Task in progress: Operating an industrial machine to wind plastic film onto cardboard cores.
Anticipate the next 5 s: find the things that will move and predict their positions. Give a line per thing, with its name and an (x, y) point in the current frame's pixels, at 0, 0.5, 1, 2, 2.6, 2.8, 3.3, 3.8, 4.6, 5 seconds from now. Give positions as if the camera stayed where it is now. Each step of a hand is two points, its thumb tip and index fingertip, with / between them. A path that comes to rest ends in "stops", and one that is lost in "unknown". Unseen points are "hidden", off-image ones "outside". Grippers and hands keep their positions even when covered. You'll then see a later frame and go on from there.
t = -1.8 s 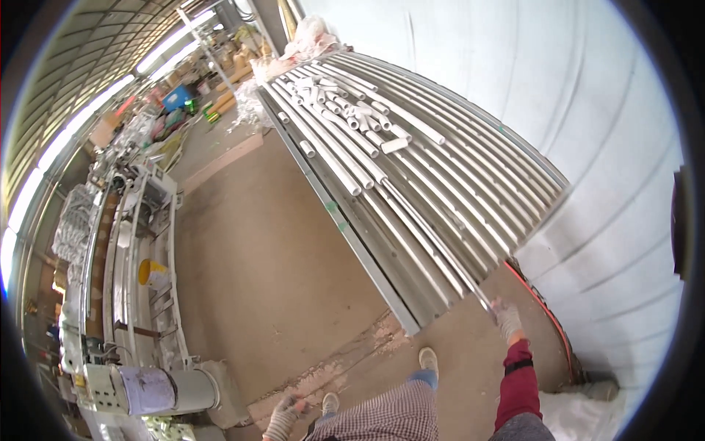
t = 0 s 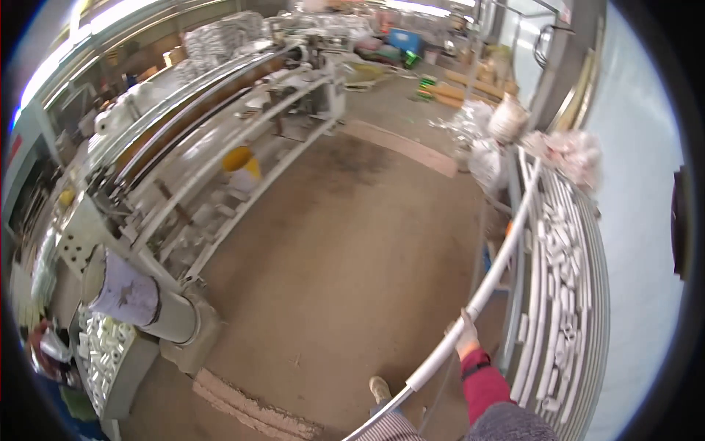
long shiny metal rod: (386, 410) hidden hidden hidden hidden hidden (66, 317) (53, 329) hidden hidden
long row of white cardboard cores: (496, 270) (479, 289) (282, 369) (48, 347) (62, 324) (63, 297) (173, 151) (228, 99) stops
right hand: (464, 310)/(461, 315) (410, 375)/(406, 387) (135, 439)/(113, 393) (76, 376)/(79, 378) (66, 353)/(71, 354) (67, 368)/(68, 363) (83, 245)/(86, 248) (67, 335)/(69, 332) unknown

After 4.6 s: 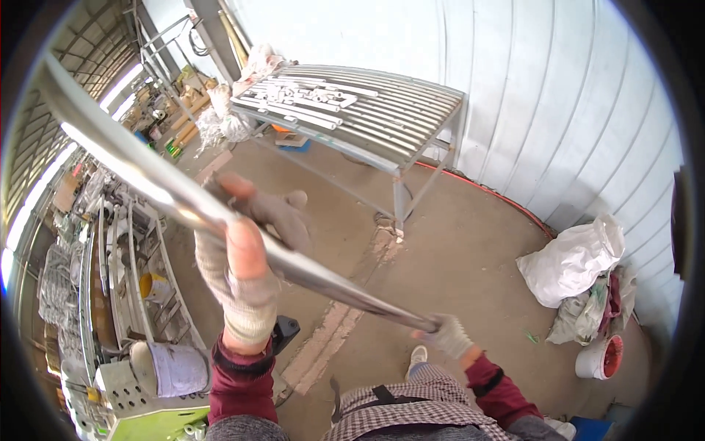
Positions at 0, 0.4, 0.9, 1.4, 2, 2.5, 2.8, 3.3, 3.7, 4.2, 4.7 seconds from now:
long shiny metal rod: (259, 251) (400, 212) (414, 191) (409, 182) (391, 159) (381, 168) (373, 150) (370, 147) (377, 163) hidden hidden
left hand: (239, 221)/(241, 182) (389, 181)/(390, 189) (435, 189)/(433, 197) (429, 185)/(425, 193) (410, 247)/(407, 255) (423, 271)/(422, 277) (416, 269)/(412, 274) (395, 264)/(392, 267) (403, 270)/(399, 271) (366, 306)/(364, 313) (213, 349)/(210, 351)
right hand: (413, 340)/(420, 332) (514, 344)/(524, 343) (557, 319)/(561, 318) (540, 274)/(543, 258) (429, 190)/(433, 189) (493, 231)/(499, 233) (453, 202)/(459, 201) (435, 189)/(441, 182) (457, 214)/(461, 213) (387, 178)/(388, 170) (251, 226)/(248, 221)

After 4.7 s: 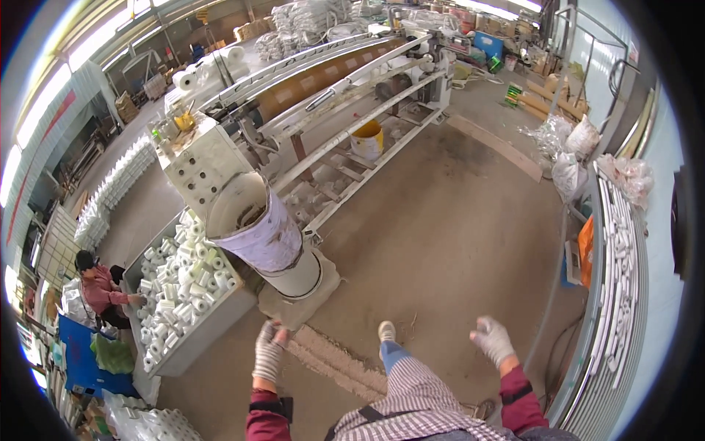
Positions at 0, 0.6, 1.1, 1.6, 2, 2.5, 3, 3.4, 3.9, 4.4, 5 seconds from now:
long row of white cardboard cores: (380, 63) (396, 62) (401, 60) (405, 78) (375, 74) (352, 57) (352, 57) (352, 57) (341, 68) (326, 67) (317, 62)
steel winding shaft: (363, 72) (387, 77) (402, 75) (411, 100) (372, 85) (353, 65) (353, 65) (353, 65) (345, 72) (330, 72) (318, 65)
short cardboard core: hidden hidden hidden hidden (237, 208) (312, 141) (334, 92) (334, 92) (338, 92) (320, 91) (294, 93)
short worn cardboard core: hidden hidden hidden hidden hidden (297, 140) (305, 126) (320, 116) (321, 101) (301, 97) (277, 104)
left hand: (285, 330)/(283, 321) (179, 166)/(166, 163) (170, 136)/(161, 138) (260, 249)/(259, 251) (239, 212)/(239, 214) (308, 144)/(304, 140) (318, 128)/(304, 108) (314, 85)/(309, 64) (218, 200)/(213, 205) (204, 203)/(203, 210) (205, 208)/(205, 213)
right hand: (472, 335)/(480, 321) (342, 103)/(325, 91) (357, 86)/(357, 87) (373, 86)/(375, 90) (355, 91)/(347, 86) (310, 148)/(301, 153) (363, 89)/(357, 94) (330, 116)/(327, 125) (333, 95)/(332, 103) (315, 91)/(313, 98) (287, 94)/(284, 100)

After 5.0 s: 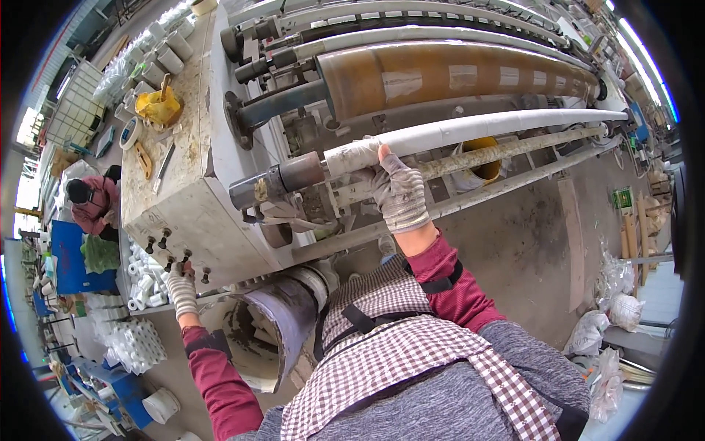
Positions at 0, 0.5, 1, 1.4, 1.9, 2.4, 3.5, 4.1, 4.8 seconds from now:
long row of white cardboard cores: (507, 121) (488, 77) stops
steel winding shaft: (501, 122) (482, 77) stops
short worn cardboard core: (350, 158) (328, 105) (328, 105) (328, 105) (328, 105) (328, 105) (328, 105) (328, 105) hidden
yellow glue cup: (160, 107) (160, 107) (155, 111) (110, 105) (389, 182) (414, 172) (412, 144) (510, 137) (545, 124)
wooden-handled glue brush: (165, 85) (165, 85) (138, 83) (114, 82) (439, 172) (469, 153) (500, 66) (582, 96) (585, 87)
left hand: (187, 262)/(188, 266) (164, 248)/(164, 256) (146, 117)/(156, 121) (97, 123)/(106, 132) (392, 215)/(393, 211) (416, 196)/(416, 198) (405, 162)/(404, 167) (509, 151)/(508, 163) (545, 134)/(543, 141)
right hand: (386, 149)/(373, 144) (385, 202)/(380, 187) (432, 270)/(431, 259) (424, 241)/(419, 226) (436, 204)/(421, 179) (475, 178)/(474, 172) (495, 86)/(497, 76) (575, 112)/(577, 103) (579, 102)/(579, 94)

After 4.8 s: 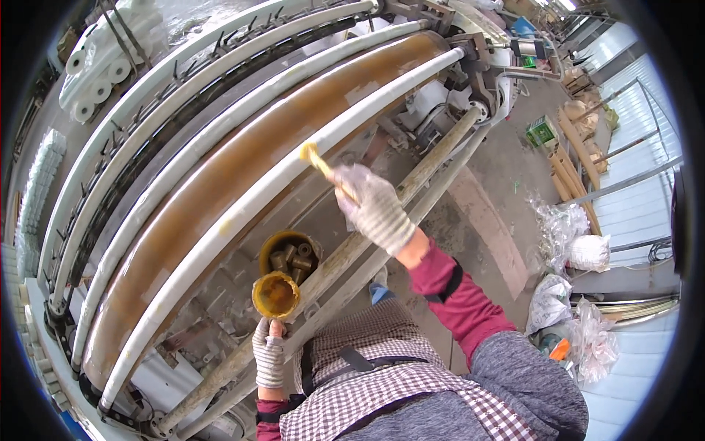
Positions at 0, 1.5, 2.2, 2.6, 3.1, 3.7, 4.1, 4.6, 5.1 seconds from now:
yellow glue cup: (275, 295) (448, 66) (480, 12) stops
wooden-handled glue brush: (327, 171) (521, 48) (550, 13) (500, 9) (493, 13) (493, 13) (493, 13) (493, 13) hidden
clear plastic film strip: hidden hidden hidden hidden (441, 99) (444, 87) (437, 55) (422, 62) (403, 71)
clear plastic film strip: hidden hidden hidden hidden (383, 136) (393, 125) (420, 89) (396, 75) hidden
left hand: (276, 320)/(283, 325) (449, 74)/(448, 88) (471, 8)/(470, 14) outside (397, 135)/(378, 134) (411, 138)/(403, 136) (420, 92)/(421, 95) (367, 61)/(371, 61) (339, 190)/(324, 190)
right hand: (344, 194)/(337, 174) (518, 63)/(516, 58) (534, 20)/(530, 20) (491, 13)/(487, 12) (468, 111)/(455, 110) (452, 90)/(449, 90) (443, 44)/(436, 44) (432, 59)/(429, 56) (417, 104)/(409, 92)

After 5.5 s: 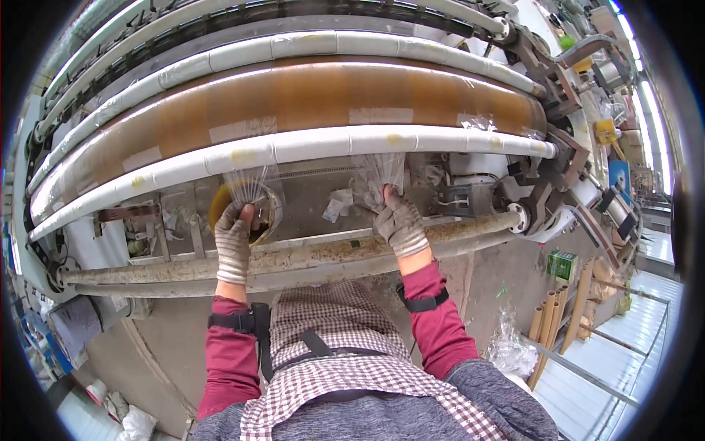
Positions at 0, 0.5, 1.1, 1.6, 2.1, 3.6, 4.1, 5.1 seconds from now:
clear plastic film strip: (386, 174) (374, 114) hidden hidden hidden hidden hidden hidden
clear plastic film strip: (246, 185) (265, 129) hidden hidden hidden hidden hidden hidden
clear plastic film strip: hidden hidden hidden hidden (160, 214) (85, 184) stops
clear plastic film strip: hidden hidden hidden (128, 211) (104, 231) hidden hidden hidden
clear plastic film strip: hidden hidden hidden hidden hidden (90, 230) (50, 200) (50, 200)
clear plastic film strip: hidden hidden hidden hidden hidden (68, 237) (37, 213) hidden
left hand: (251, 205)/(251, 201) (204, 113)/(225, 107) (119, 207)/(127, 192) (129, 210)/(127, 202) (99, 241)/(105, 237) (68, 255)/(70, 249) (41, 224)/(37, 213) (67, 147)/(71, 133)
right hand: (391, 188)/(381, 183) (391, 113)/(389, 103) (245, 167)/(246, 140) (201, 200)/(211, 184) (174, 222)/(172, 219) (93, 246)/(93, 242) (54, 217)/(52, 205) (57, 210)/(63, 205)

